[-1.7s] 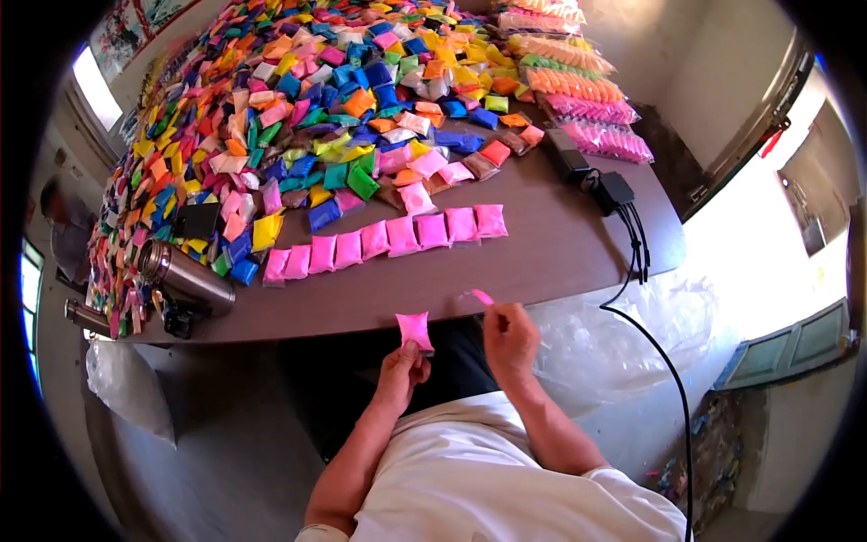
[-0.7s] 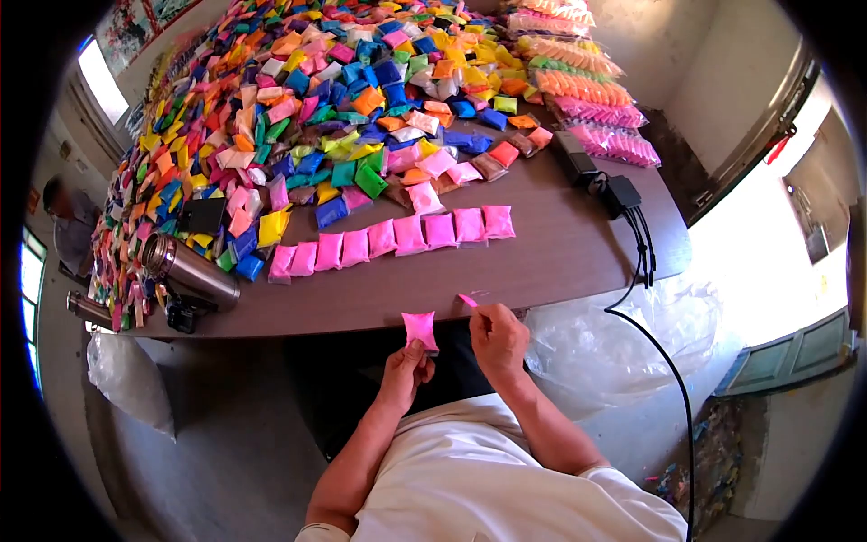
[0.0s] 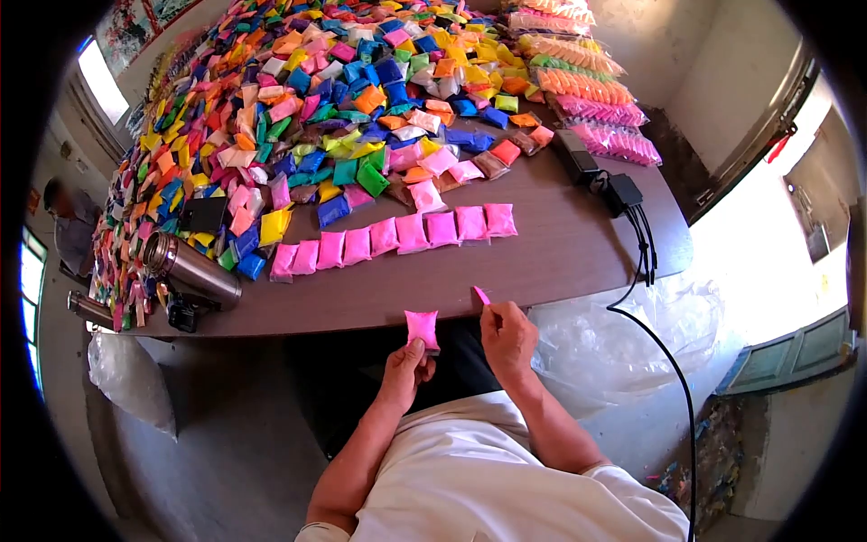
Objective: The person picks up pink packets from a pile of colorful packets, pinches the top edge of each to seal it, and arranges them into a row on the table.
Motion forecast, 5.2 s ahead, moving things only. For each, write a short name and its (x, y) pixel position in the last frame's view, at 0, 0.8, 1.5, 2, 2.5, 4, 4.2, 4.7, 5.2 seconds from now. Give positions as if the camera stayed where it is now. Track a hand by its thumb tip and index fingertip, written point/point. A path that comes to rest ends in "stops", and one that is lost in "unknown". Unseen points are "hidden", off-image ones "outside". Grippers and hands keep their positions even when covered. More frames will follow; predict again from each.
thin pink plastic stick: (484, 297) (467, 302) (484, 295) (504, 286) (481, 295) (469, 295) (470, 291) (487, 279) (480, 284)
right hand: (487, 310)/(493, 314) (478, 315)/(481, 318) (492, 306)/(496, 309) (515, 292)/(516, 292) (500, 293)/(503, 296) (487, 291)/(491, 294) (485, 288)/(489, 290) (496, 282)/(498, 283) (494, 287)/(497, 290)

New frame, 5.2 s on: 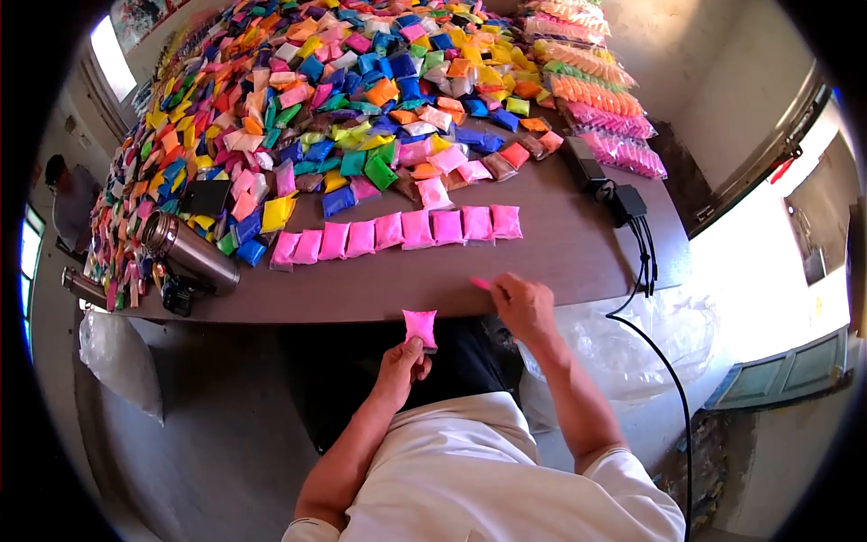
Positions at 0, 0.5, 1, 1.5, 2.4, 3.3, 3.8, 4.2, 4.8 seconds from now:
pink packet: (420, 328) (418, 328) (422, 329) (420, 330) (427, 331) (436, 337) (437, 348) (439, 357) (440, 338)
thin pink plastic stick: (484, 285) (543, 335) (556, 331) (544, 324) (473, 333) (461, 320) (459, 321) (450, 332) (461, 336)
left hand: (417, 338)/(418, 362) (414, 340)/(417, 363) (418, 340)/(420, 364) (414, 340)/(418, 364) (415, 341)/(421, 369) (428, 351)/(436, 375) (423, 354)/(436, 371) (427, 364)/(434, 387) (431, 351)/(433, 374)
right hand: (498, 288)/(500, 291) (547, 335)/(543, 342) (563, 337)/(557, 345) (549, 330)/(549, 328) (480, 344)/(481, 338) (441, 336)/(439, 337) (454, 332)/(446, 340) (450, 347)/(438, 354) (442, 349)/(443, 347)

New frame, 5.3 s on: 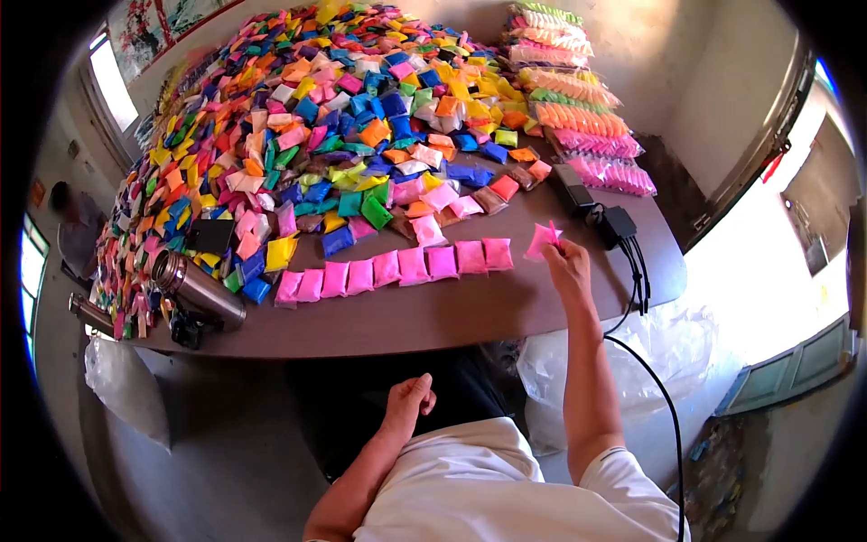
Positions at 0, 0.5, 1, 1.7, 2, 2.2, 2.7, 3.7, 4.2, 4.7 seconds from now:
pink packet: (542, 243) (525, 248) stops
thin pink plastic stick: (553, 233) (543, 238) (512, 229) (457, 250) (421, 246) (395, 256) (354, 258) (292, 267) (564, 220) (557, 240)
left hand: (428, 376)/(425, 402) (412, 374)/(412, 396) (407, 375)/(409, 394) (405, 375)/(406, 395) (407, 376)/(406, 395) (404, 376)/(402, 395) (400, 376)/(399, 397) (390, 380)/(390, 403) (420, 344)/(412, 368) (410, 293)/(408, 318)
right hand: (549, 247)/(552, 254) (532, 248)/(539, 248) (503, 247)/(515, 243) (446, 257)/(458, 252) (410, 255)/(421, 248) (385, 263)/(397, 255) (347, 265)/(349, 252) (305, 277)/(303, 268) (560, 226)/(560, 231) (557, 244)/(557, 240)

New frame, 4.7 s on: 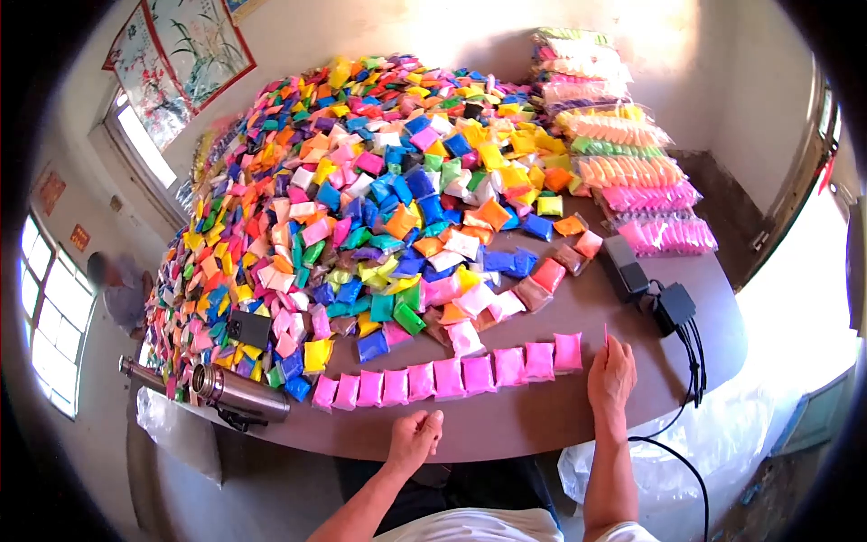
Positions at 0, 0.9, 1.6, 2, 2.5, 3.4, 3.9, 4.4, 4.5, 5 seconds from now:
thin pink plastic stick: (606, 339) (592, 347) (587, 350) (589, 351) (568, 358) stops
green packet: (408, 318) (408, 318) (408, 318) (408, 318) (408, 318) (408, 318) (433, 283) (478, 246) (484, 250) (514, 243)
left hand: (441, 415)/(440, 436) (468, 427)/(458, 442) (467, 431)/(454, 438) stops
right hand: (604, 348)/(605, 342) (602, 353)/(602, 350) (601, 350)/(603, 349) (602, 349)/(605, 349) (481, 318)/(480, 305) (456, 246)/(452, 228) (394, 317)/(384, 293) (486, 252)/(484, 231) (495, 245)/(494, 227) (434, 259)/(433, 252)

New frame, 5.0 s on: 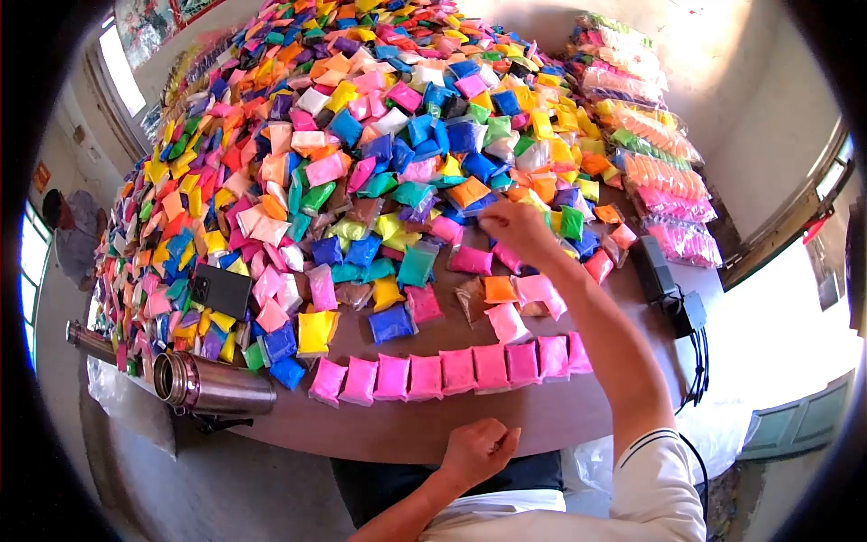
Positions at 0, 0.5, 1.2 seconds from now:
pink packet: (446, 229) (459, 224) (513, 390)
right hand: (487, 227)/(485, 218) (467, 236)/(469, 226) (517, 388)/(508, 382)

